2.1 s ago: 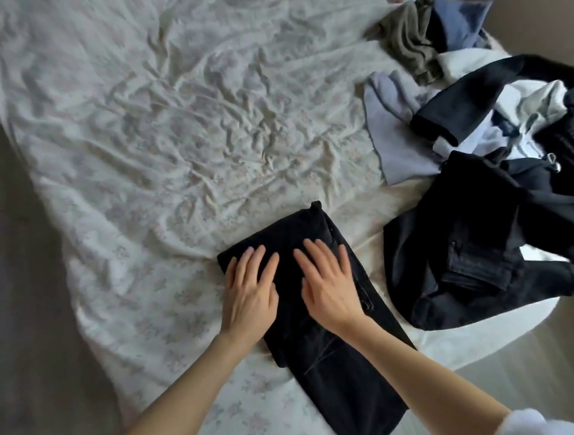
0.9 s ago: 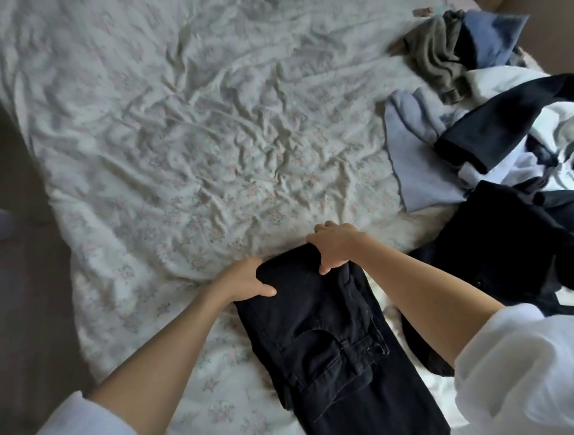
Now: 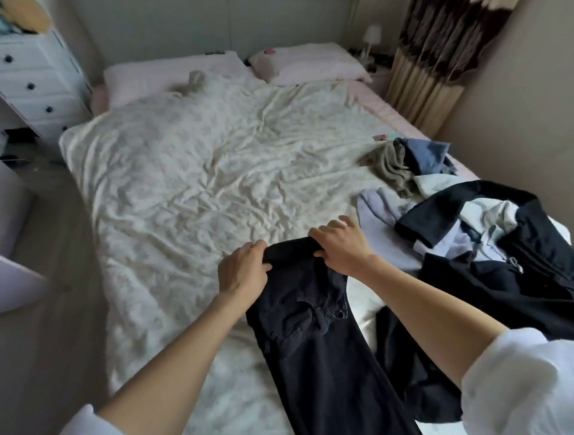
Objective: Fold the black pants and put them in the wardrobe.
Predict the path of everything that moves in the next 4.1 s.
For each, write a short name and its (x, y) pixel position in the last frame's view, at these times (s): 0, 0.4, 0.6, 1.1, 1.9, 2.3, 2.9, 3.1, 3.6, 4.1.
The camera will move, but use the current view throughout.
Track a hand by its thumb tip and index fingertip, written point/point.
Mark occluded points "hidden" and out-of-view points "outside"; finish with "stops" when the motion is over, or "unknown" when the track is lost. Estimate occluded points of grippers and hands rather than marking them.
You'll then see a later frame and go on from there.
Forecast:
black pants: (323, 350) (355, 414) (357, 432) (351, 433) (343, 420) (350, 420) (311, 387) (336, 380) (336, 415) (328, 411)
left hand: (268, 255)/(262, 249) (314, 403)/(314, 376) outside/(338, 422) outside/(324, 406) (316, 374)/(298, 337) (330, 377)/(329, 357) (311, 319)/(306, 300) (341, 413)/(343, 384) (314, 382)/(306, 350) (296, 386)/(279, 367)
right hand: (312, 249)/(309, 232) (377, 391)/(362, 346) outside/(368, 386) outside/(362, 405) (375, 413)/(380, 384) (361, 413)/(372, 400) (347, 325)/(324, 332) (386, 366)/(350, 355) (367, 416)/(371, 380) (344, 344)/(349, 325)

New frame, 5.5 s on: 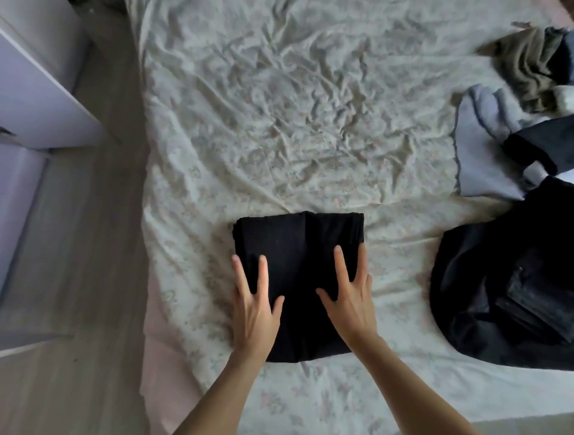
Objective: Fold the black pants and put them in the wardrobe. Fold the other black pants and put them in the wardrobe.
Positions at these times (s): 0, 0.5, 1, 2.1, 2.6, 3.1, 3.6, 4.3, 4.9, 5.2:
black pants: (300, 285) (296, 279) (58, 237) outside hidden hidden hidden hidden hidden hidden
left hand: (285, 299)/(262, 254) (272, 280)/(270, 247) outside unknown
right hand: (318, 290)/(337, 245) (317, 265)/(318, 239) outside unknown

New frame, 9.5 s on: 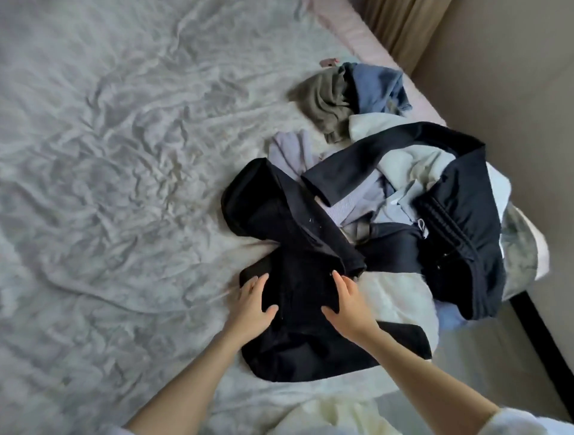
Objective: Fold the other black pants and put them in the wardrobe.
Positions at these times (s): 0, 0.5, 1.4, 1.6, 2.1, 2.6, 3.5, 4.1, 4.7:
black pants with white tag: (296, 283) (304, 284) (305, 327) outside hidden hidden hidden hidden hidden
left hand: (276, 301)/(264, 269) (291, 322)/(288, 286) (327, 164)/(340, 182) (448, 209)/(430, 249) unknown
right hand: (322, 303)/(336, 268) (345, 300)/(348, 290) (394, 328)/(411, 276) outside unknown

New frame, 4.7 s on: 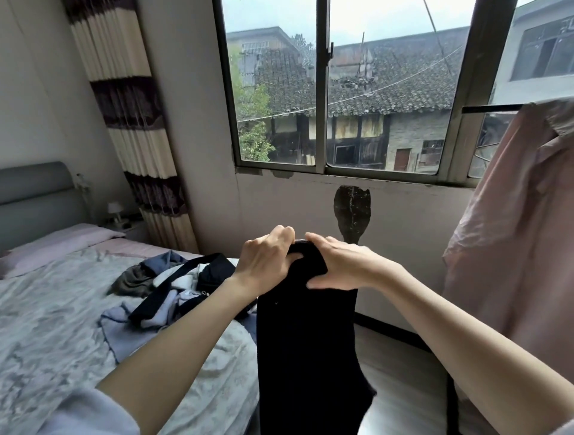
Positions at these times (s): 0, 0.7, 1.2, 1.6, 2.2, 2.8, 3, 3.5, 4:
black pants with white tag: (309, 354) (216, 290) (30, 373) (50, 385) (67, 408) (89, 392) (110, 398) (112, 398) (127, 404)
left hand: (301, 247)/(286, 238) (156, 188)/(155, 189) outside outside outside (70, 392)/(75, 387) (79, 400)/(74, 387) (67, 414)/(75, 410) (60, 433)/(58, 423)
right hand: (308, 278)/(308, 240) (187, 182)/(180, 157) (26, 329)/(19, 315) (20, 412)/(22, 397) (56, 387)/(51, 393) (97, 374)/(94, 375) (123, 379)/(126, 376) (112, 378)/(116, 362) (95, 415)/(100, 404)

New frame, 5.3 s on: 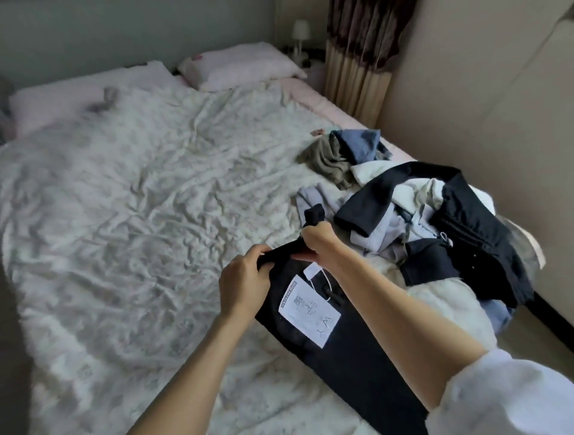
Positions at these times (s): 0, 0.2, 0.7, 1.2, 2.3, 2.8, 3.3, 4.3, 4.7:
black pants with white tag: (345, 336) (304, 298) (330, 325) (337, 332) (306, 304) (323, 322) (321, 323) (360, 340) (396, 381)
left hand: (267, 258)/(267, 245) (216, 211)/(214, 199) (320, 333)/(315, 310) (299, 325)/(292, 301) (253, 264)/(251, 254) (299, 324)/(292, 295) (290, 316)/(284, 292) (332, 343)/(338, 327) (394, 390)/(397, 377)
right hand: (301, 234)/(301, 232) (262, 190)/(258, 183) (334, 274)/(330, 270) (379, 341)/(376, 340) (281, 263)/(271, 259) (332, 325)/(335, 328) (332, 343)/(335, 320) (352, 304)/(342, 303) (421, 383)/(425, 374)

